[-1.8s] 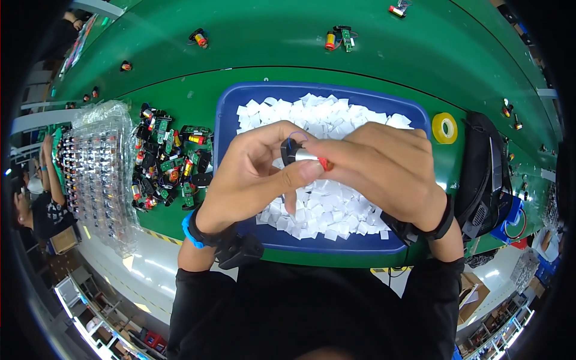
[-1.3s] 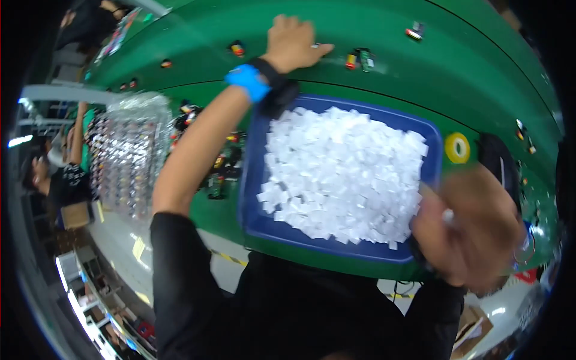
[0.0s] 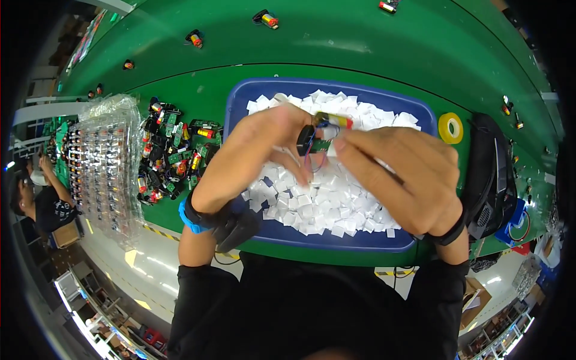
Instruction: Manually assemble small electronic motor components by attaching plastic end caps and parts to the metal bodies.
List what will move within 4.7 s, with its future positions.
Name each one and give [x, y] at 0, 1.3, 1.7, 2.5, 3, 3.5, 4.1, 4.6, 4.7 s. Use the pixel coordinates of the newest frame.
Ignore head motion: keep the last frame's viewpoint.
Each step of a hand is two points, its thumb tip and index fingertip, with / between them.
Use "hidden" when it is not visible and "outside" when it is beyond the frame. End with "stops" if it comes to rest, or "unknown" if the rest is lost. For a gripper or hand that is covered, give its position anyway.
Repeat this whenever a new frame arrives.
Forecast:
red-tipped cylinder and circuit board assembly: [324, 132] [337, 139] [323, 160] [333, 148] [318, 140] [311, 137] [312, 165] [321, 171] [322, 173]
left hand: [287, 106]/[316, 132] [317, 147]/[311, 135] [297, 135]/[316, 149] [329, 171]/[333, 138] [315, 157]/[313, 116] [309, 155]/[307, 114] [300, 164]/[320, 140] [305, 172]/[333, 162] [304, 174]/[333, 164]
right hand: [362, 165]/[350, 143] [338, 151]/[345, 127] [339, 176]/[339, 154] [350, 157]/[343, 145] [335, 162]/[342, 139] [331, 154]/[328, 138] [325, 174]/[320, 142] [329, 186]/[329, 155] [332, 185]/[331, 156]

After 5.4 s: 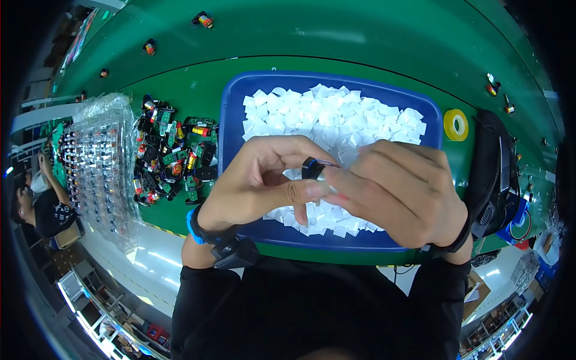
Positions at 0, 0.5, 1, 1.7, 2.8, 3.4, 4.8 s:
red-tipped cylinder and circuit board assembly: [321, 175] [319, 165] [311, 163] [318, 178] hidden [289, 3] [289, 3]
red-tipped cylinder and circuit board assembly: hidden hidden hidden hidden [360, 18] [337, 122] [340, 161]
left hand: [322, 190]/[334, 167] [325, 188]/[324, 142] [323, 180]/[326, 148] [326, 179]/[335, 160] outside/[345, 7] [322, 162]/[328, 165] [327, 179]/[327, 134]
right hand: [344, 194]/[339, 168] [348, 174]/[332, 171] [350, 181]/[327, 160] [342, 185]/[316, 156] [361, 123]/[366, 88] [359, 136]/[356, 126] [365, 170]/[359, 157]

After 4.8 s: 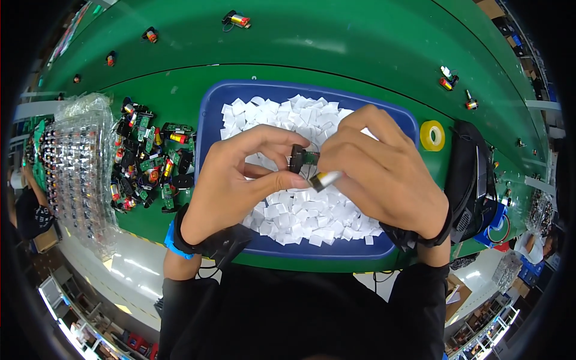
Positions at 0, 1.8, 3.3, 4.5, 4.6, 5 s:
red-tipped cylinder and circuit board assembly: [313, 167] [310, 159] [267, 20] stops
red-tipped cylinder and circuit board assembly: hidden hidden hidden [334, 161] [335, 156] [335, 142]
left hand: [300, 185]/[301, 141] [294, 178]/[279, 132] [217, 49]/[205, 27] [315, 174]/[325, 140] [321, 176]/[323, 147] [300, 162]/[314, 166]
right hand: [338, 176]/[331, 163] [315, 176]/[321, 151] [351, 161]/[356, 119] [347, 176]/[354, 149] [346, 172]/[351, 145] [352, 161]/[356, 130]

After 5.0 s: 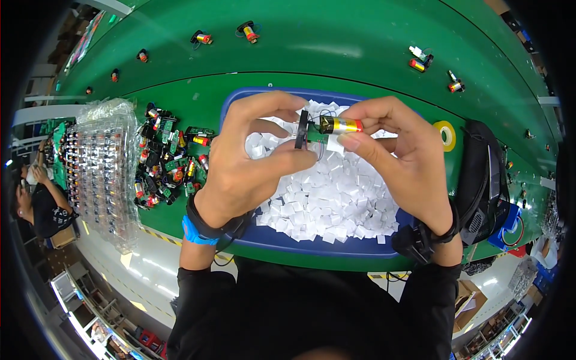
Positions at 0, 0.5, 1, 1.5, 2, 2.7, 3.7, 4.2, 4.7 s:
red-tipped cylinder and circuit board assembly: [328, 130] [326, 134] [321, 130] [323, 133] [326, 145] [332, 142] [325, 152] [322, 154] [316, 151]
left hand: [300, 150]/[310, 150] [311, 155]/[312, 116] [306, 141]/[309, 118] [311, 153]/[305, 137] [311, 161]/[304, 139] [312, 151]/[309, 143] [300, 141]/[318, 126] [318, 175]/[329, 142] [313, 169]/[313, 127]
right hand: [343, 144]/[346, 118] [344, 140]/[344, 122] [344, 164]/[347, 142] [352, 165]/[350, 150] [368, 126]/[369, 94] [343, 144]/[350, 124] [341, 171]/[336, 157] [346, 173]/[339, 155] [333, 179]/[347, 148]

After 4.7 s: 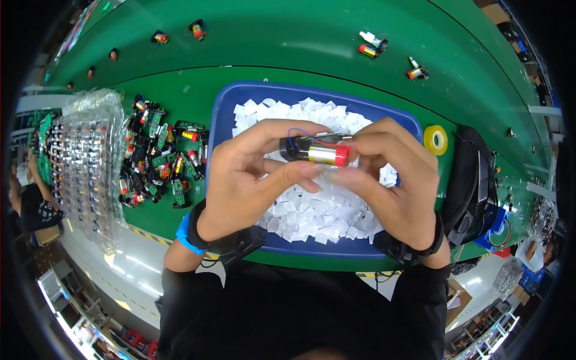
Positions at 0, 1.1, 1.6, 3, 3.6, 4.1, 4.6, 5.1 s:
red-tipped cylinder and circuit board assembly: [315, 150] [310, 104] [238, 33] stops
red-tipped cylinder and circuit board assembly: [372, 45] [372, 45] [372, 45] [324, 123] [320, 142] [319, 147] [309, 150] [308, 144]
left hand: [313, 169]/[314, 126] [312, 112]/[310, 106] [348, 27]/[358, 14] [310, 134]/[312, 130] [317, 159]/[311, 134] [297, 149]/[307, 143] [306, 147]/[320, 132] [323, 165]/[324, 132]
right hand: [332, 179]/[349, 149] [333, 153]/[343, 128] [331, 168]/[349, 150] [344, 160]/[348, 144] [336, 151]/[330, 116] [334, 159]/[341, 138] [334, 169]/[334, 151] [337, 159]/[334, 146]

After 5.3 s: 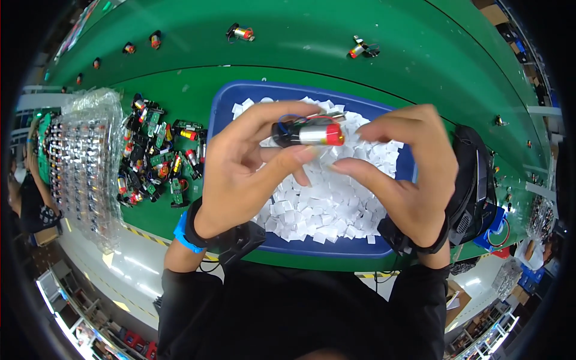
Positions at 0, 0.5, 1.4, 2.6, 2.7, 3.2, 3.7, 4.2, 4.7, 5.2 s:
red-tipped cylinder and circuit board assembly: [308, 131] [309, 146] hidden [277, 34] stops
red-tipped cylinder and circuit board assembly: [363, 49] [363, 49] [363, 49] [320, 111] [319, 117] [313, 118] [320, 141] [318, 139] [326, 142] [321, 148]
left hand: [310, 153]/[309, 105] [308, 161]/[310, 125] [344, 26]/[354, 16] [257, 77]/[304, 144] [270, 86]/[317, 128] [300, 130]/[307, 115] [291, 123]/[314, 128] [287, 118]/[304, 116] [307, 139]/[318, 137] [303, 145]/[309, 141]
right hand: [349, 159]/[369, 130] [329, 164]/[334, 144] [367, 165]/[359, 174] [336, 153]/[343, 131] [330, 163]/[339, 137] [336, 144]/[344, 133] [344, 145]/[336, 112] [340, 139]/[340, 114] [339, 140]/[336, 108] [335, 155]/[325, 119]

